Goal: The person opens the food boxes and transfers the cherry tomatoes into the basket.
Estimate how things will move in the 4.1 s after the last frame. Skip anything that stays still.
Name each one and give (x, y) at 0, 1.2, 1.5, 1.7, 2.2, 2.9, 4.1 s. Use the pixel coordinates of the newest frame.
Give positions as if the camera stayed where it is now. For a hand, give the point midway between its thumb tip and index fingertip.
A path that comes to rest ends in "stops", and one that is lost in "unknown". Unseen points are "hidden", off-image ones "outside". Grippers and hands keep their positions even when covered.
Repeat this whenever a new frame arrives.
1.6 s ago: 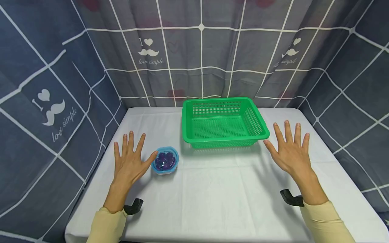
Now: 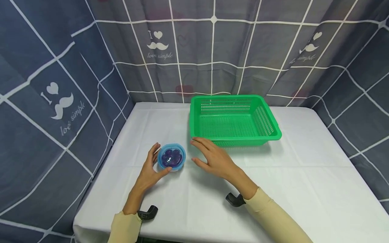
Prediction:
right hand: (190, 151) (171, 169) (174, 168) (175, 170) (175, 170) (175, 168) (181, 165)

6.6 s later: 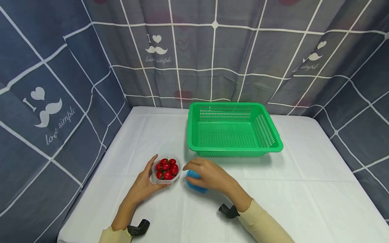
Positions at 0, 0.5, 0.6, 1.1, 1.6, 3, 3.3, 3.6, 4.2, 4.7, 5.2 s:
red cherry tomato: (166, 167) (166, 167) (166, 167) (166, 167) (166, 167) (166, 165) (166, 163) (169, 159) (180, 148) (192, 140) (207, 134)
right hand: (183, 177) (172, 168) (169, 167) (163, 166) (162, 169) (163, 167) (163, 164) (165, 161) (176, 151) (189, 142) (205, 134)

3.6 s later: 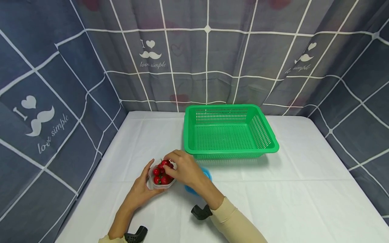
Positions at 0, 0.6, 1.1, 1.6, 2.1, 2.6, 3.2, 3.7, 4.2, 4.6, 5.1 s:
red cherry tomato: (165, 163) (176, 152) (188, 143) (203, 136) (214, 133) (214, 133) (209, 149) stops
right hand: (162, 165) (173, 154) (185, 145) (201, 137) (212, 133) (212, 133) (210, 134) (191, 142) (172, 157) (168, 166) (167, 174)

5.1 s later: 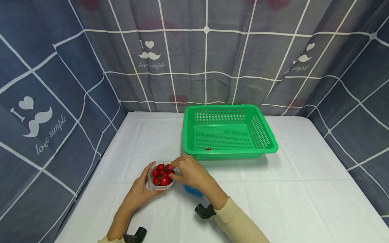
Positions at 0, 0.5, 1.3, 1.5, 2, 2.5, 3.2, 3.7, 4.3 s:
red cherry tomato: (171, 173) (171, 174) (170, 174) (170, 174) (170, 171) (174, 159) (205, 138) (221, 132) (223, 149)
right hand: (167, 175) (164, 177) (164, 178) (164, 178) (163, 174) (169, 161) (203, 138) (221, 131) (223, 131)

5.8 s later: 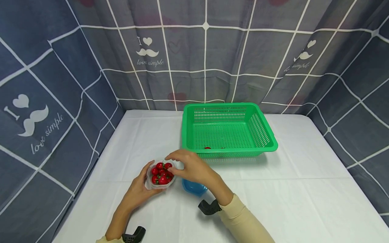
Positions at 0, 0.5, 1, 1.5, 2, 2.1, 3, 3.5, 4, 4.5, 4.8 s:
red cherry tomato: (163, 180) (163, 180) (163, 180) (163, 180) (164, 178) (165, 177) (177, 154) (196, 140) (217, 132) (219, 136) (215, 148)
right hand: (165, 167) (160, 179) (156, 182) (155, 183) (155, 182) (156, 181) (174, 154) (195, 139) (217, 130) (220, 129) (216, 130)

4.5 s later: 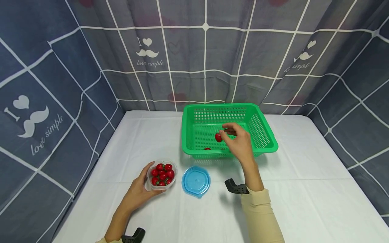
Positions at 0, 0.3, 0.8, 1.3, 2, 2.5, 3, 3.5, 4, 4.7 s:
red cherry tomato: (219, 137) (214, 149) stops
right hand: (220, 130) (216, 131) (196, 139) (172, 155) (157, 174) (160, 169) (157, 174) (158, 174) (158, 172) (164, 162)

